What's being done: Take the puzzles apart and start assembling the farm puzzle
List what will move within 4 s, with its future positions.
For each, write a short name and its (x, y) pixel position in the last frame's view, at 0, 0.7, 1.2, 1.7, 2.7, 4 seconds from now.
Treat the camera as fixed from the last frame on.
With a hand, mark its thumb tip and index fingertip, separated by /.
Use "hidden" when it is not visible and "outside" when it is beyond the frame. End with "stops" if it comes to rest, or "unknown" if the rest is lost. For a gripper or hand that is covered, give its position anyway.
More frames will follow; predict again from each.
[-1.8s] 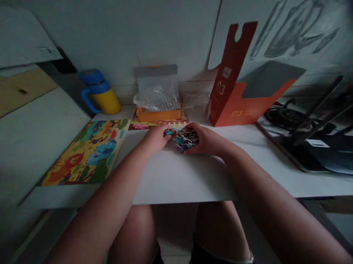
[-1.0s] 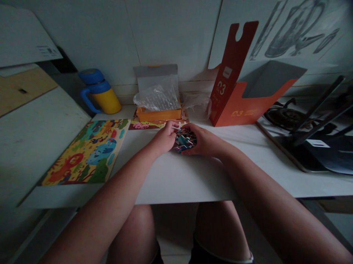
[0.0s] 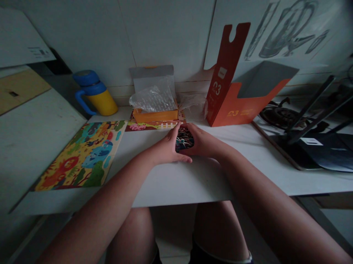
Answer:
stack of dark blue puzzle pieces: (185, 139) (183, 141) (188, 139) (188, 138) (186, 139) (192, 129)
left hand: (192, 162)/(183, 122) (191, 158)/(182, 118) (196, 156)/(187, 117) (193, 155)/(185, 117) (192, 154)/(188, 117) (177, 121)/(182, 119)
right hand: (182, 153)/(177, 127) (181, 130)/(179, 126) (198, 120)/(185, 121) (198, 118)/(184, 121) (189, 119)/(178, 122) (187, 142)/(192, 121)

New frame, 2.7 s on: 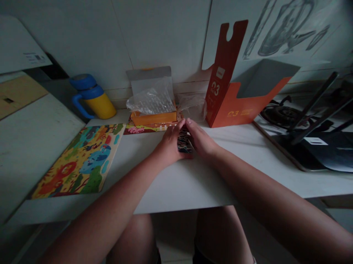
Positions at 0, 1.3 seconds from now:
stack of dark blue puzzle pieces: (185, 142) (191, 131)
left hand: (191, 157)/(186, 119) (175, 123)/(181, 121)
right hand: (187, 121)/(176, 125) (186, 144)/(190, 123)

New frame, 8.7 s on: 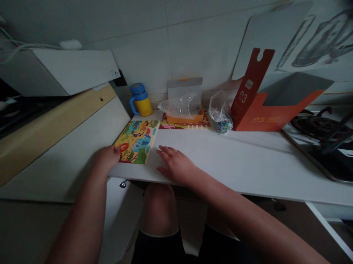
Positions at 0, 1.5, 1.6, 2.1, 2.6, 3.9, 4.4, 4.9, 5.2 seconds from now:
jungle animal jigsaw puzzle: (137, 141) (132, 142) (132, 142) (131, 143) (131, 143) (132, 146) (135, 151) (140, 151) (141, 151)
left hand: (118, 147)/(117, 152) (111, 152)/(112, 154) stops
right hand: (159, 167)/(158, 151) (143, 167)/(144, 166) (143, 168)/(144, 168) (140, 169)/(142, 169) (148, 164)/(150, 161) (149, 173)/(150, 169) (165, 173)/(163, 167) (138, 197)/(139, 198) (131, 185)/(131, 181)

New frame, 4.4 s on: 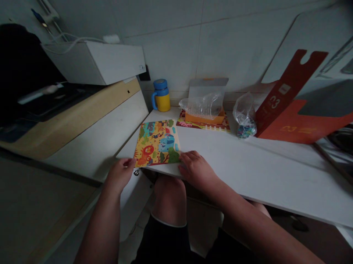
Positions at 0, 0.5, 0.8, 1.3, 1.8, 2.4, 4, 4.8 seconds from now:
jungle animal jigsaw puzzle: (157, 142) (159, 143) (163, 143) (165, 141) (170, 143) (177, 144) (205, 145) (206, 144)
right hand: (182, 167)/(179, 161) (155, 184)/(156, 186) (149, 173)/(149, 170) (171, 176)/(171, 174) (179, 175)/(181, 172) (192, 176)/(193, 171) (222, 140)/(231, 135) (221, 139)/(232, 133)

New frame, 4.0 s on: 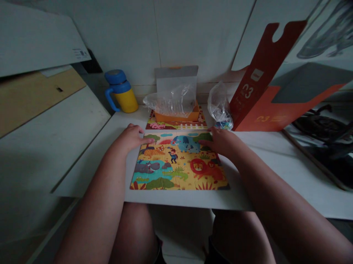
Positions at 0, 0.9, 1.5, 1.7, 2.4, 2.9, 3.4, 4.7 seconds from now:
bunch of jungle puzzle pieces: hidden (151, 133) (156, 134) (157, 134) (159, 132) (170, 132) (170, 134) (186, 146)
left hand: (154, 141)/(144, 134) (158, 140)/(154, 134) unknown
right hand: (200, 141)/(209, 133) (199, 141)/(209, 131) (199, 141)/(209, 131) (199, 141)/(209, 131) (189, 146)/(191, 138) (190, 146)/(191, 138) (189, 145)/(191, 138) (188, 151)/(189, 149)

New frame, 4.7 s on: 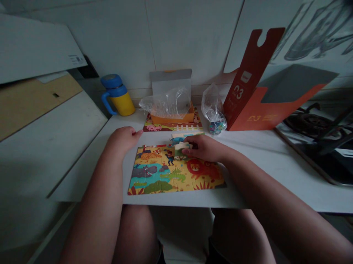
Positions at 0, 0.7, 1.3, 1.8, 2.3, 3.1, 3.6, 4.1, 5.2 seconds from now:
bunch of jungle puzzle pieces: (181, 147) (179, 147) (179, 148) (179, 148) (176, 148) stops
left hand: (144, 132)/(137, 139) (145, 158)/(141, 150) (144, 166)/(141, 150) (147, 152)/(145, 149) (170, 156)/(170, 155) (153, 162)/(152, 150) (156, 154)/(152, 149) (170, 158)/(168, 154) (169, 167)/(163, 152)
right hand: (183, 151)/(185, 150) (181, 152)/(184, 151) (180, 152)/(184, 150) (180, 152)/(184, 151) (178, 150)/(181, 150) (177, 155)/(182, 152) (177, 154)/(182, 153) (174, 154)/(178, 152) (173, 158)/(174, 150)

